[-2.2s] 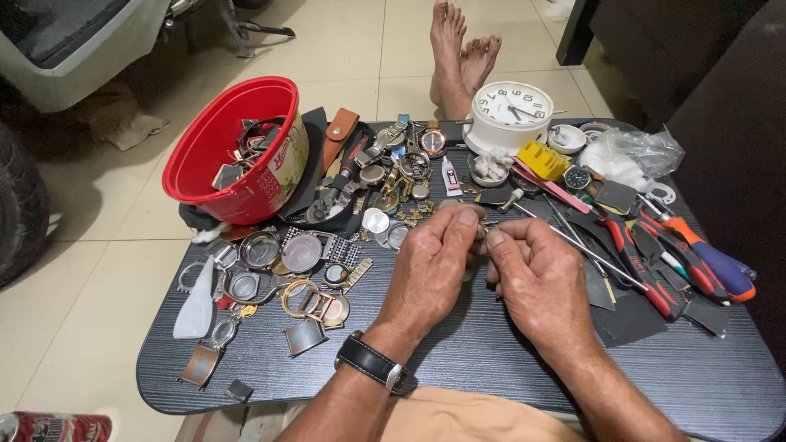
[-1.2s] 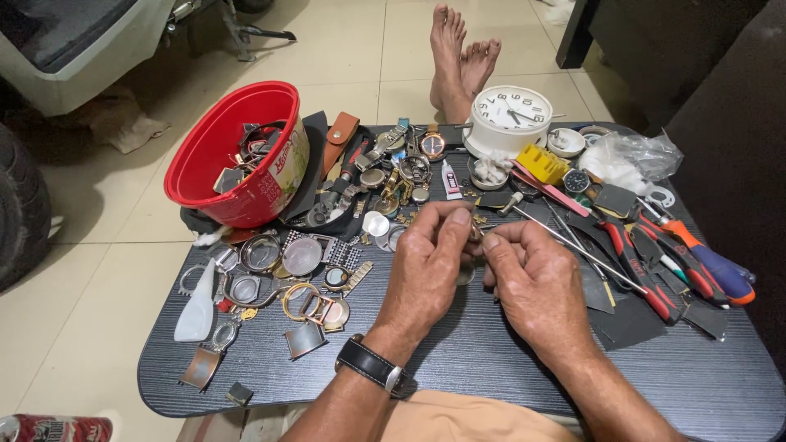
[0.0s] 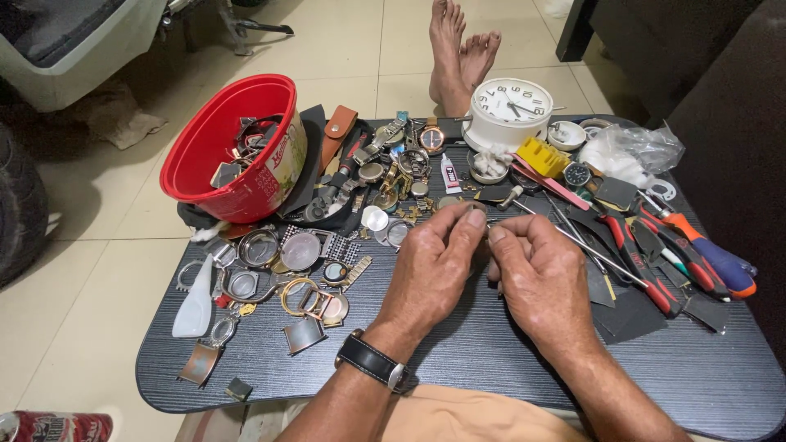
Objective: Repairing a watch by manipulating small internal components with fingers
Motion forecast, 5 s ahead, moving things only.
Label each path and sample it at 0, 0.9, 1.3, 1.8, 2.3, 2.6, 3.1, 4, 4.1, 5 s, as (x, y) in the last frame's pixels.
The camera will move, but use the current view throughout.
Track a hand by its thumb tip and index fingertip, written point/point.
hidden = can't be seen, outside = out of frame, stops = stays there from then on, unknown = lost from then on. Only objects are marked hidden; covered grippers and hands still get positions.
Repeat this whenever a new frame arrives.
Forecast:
left hand: (475, 217)/(484, 214) (467, 207)/(483, 209) (466, 205)/(485, 217) (469, 206)/(488, 224) (465, 207)/(484, 224) (467, 207)/(468, 204) (461, 207)/(472, 214) (467, 207)/(486, 225) (459, 206)/(480, 220) (463, 204)/(486, 224)

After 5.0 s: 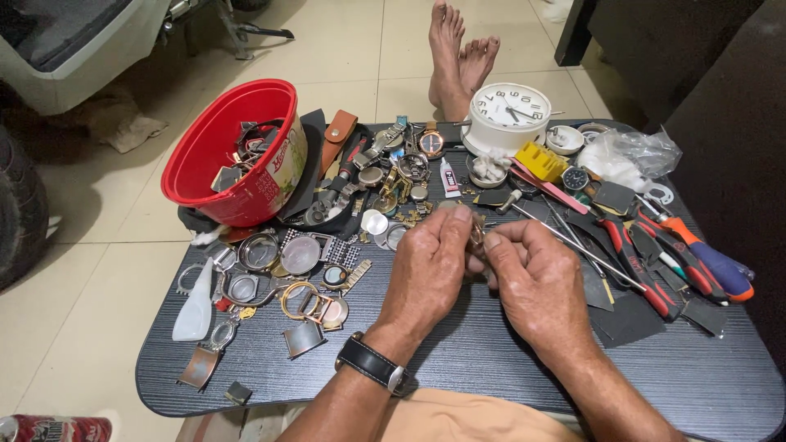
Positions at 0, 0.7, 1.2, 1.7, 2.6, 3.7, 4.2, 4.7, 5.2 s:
small metal watch case: (476, 233) (476, 217) (478, 225) (478, 217) (473, 217) (479, 228) (471, 224) (471, 217) (475, 219)
left hand: (459, 209)/(481, 228) (483, 231)/(471, 212) (463, 215)/(464, 210) (478, 230)/(474, 211) (470, 225)/(472, 211) (469, 218)/(484, 224) (452, 212)/(464, 202) (475, 222)/(475, 204) (477, 222)/(482, 213)

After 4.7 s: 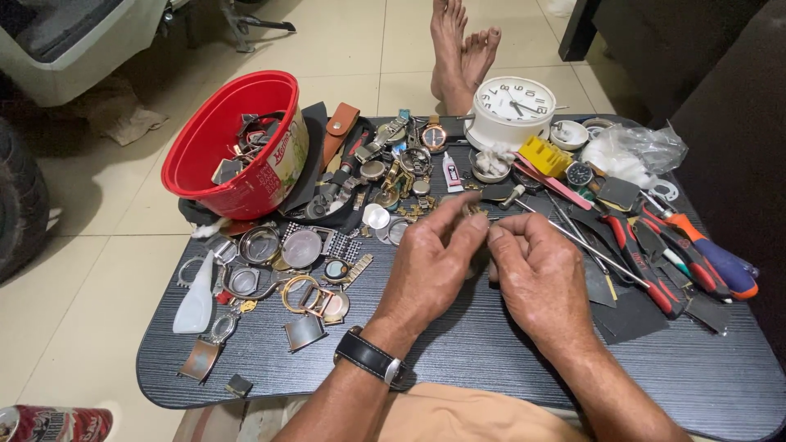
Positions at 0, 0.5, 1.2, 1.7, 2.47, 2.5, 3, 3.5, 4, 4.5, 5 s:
small metal watch case: (475, 212) (479, 214) (479, 216) (479, 214) (479, 214) (479, 215) (474, 213) (479, 221) stops
left hand: (479, 217)/(479, 199) (482, 217)/(486, 208) (482, 218)/(479, 214) (491, 220)/(478, 205) (485, 217)/(483, 217) (486, 217)/(484, 220) (484, 219)/(475, 201) (475, 216)/(475, 206) (475, 216)/(480, 218) (471, 207)/(482, 224) (464, 204)/(481, 222)

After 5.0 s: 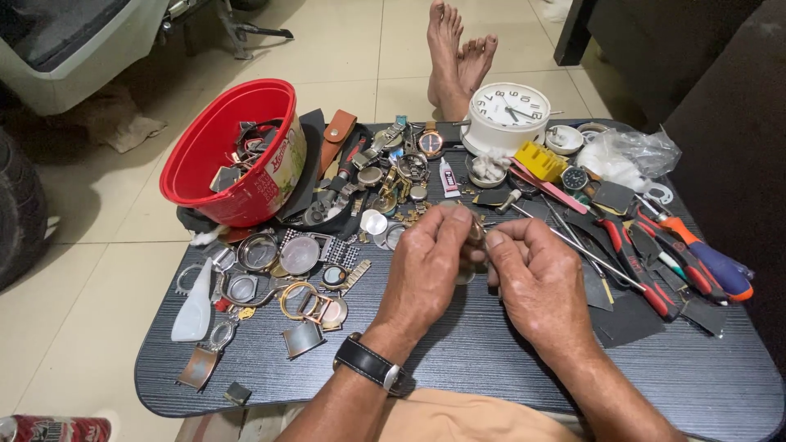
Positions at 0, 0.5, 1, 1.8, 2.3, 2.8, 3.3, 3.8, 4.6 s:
small metal watch case: (476, 228) (468, 213) (474, 218) (473, 214) (478, 226) (478, 227) (477, 216) stops
left hand: (460, 208)/(478, 226) (483, 225)/(470, 211) (486, 230)/(475, 215) (482, 226)/(472, 212) (474, 220)/(482, 225) (474, 219)/(485, 230) (480, 229)/(478, 213) (475, 229)/(471, 205) (482, 229)/(475, 211)

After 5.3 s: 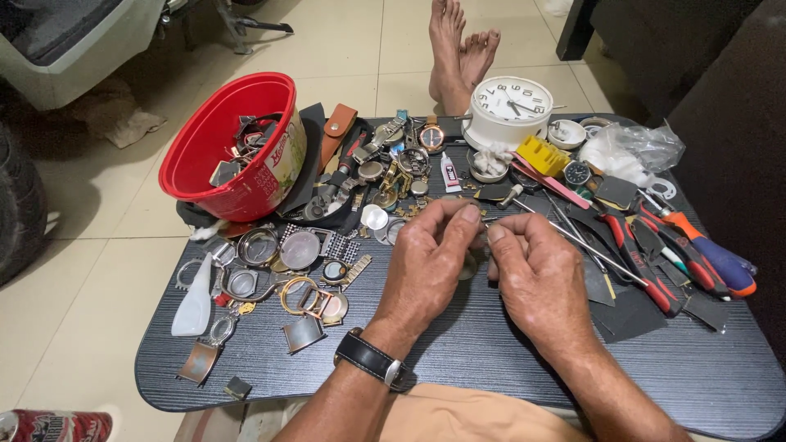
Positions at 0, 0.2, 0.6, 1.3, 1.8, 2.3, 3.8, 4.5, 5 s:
left hand: (472, 211)/(480, 215) (468, 210)/(482, 224) (478, 216)/(483, 222) (467, 202)/(484, 224) (468, 201)/(484, 229) (476, 210)/(470, 201) (457, 206)/(480, 217) (464, 204)/(467, 200) (479, 215)/(483, 217)

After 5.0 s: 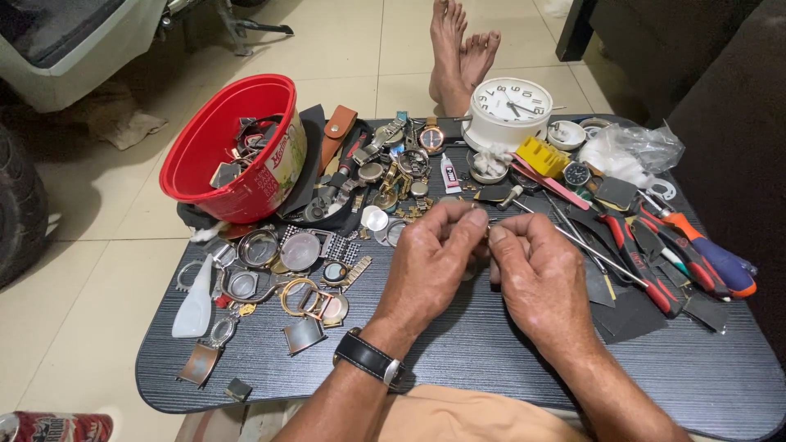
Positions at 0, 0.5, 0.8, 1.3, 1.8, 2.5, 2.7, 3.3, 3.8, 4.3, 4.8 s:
left hand: (479, 217)/(482, 219) (469, 210)/(481, 222) (463, 209)/(474, 214) (458, 204)/(479, 222) (461, 206)/(470, 209) (473, 219)/(477, 200) (470, 219)/(474, 205) (465, 213)/(476, 212) (489, 227)/(480, 214) (485, 227)/(476, 200) (480, 217)/(487, 217)

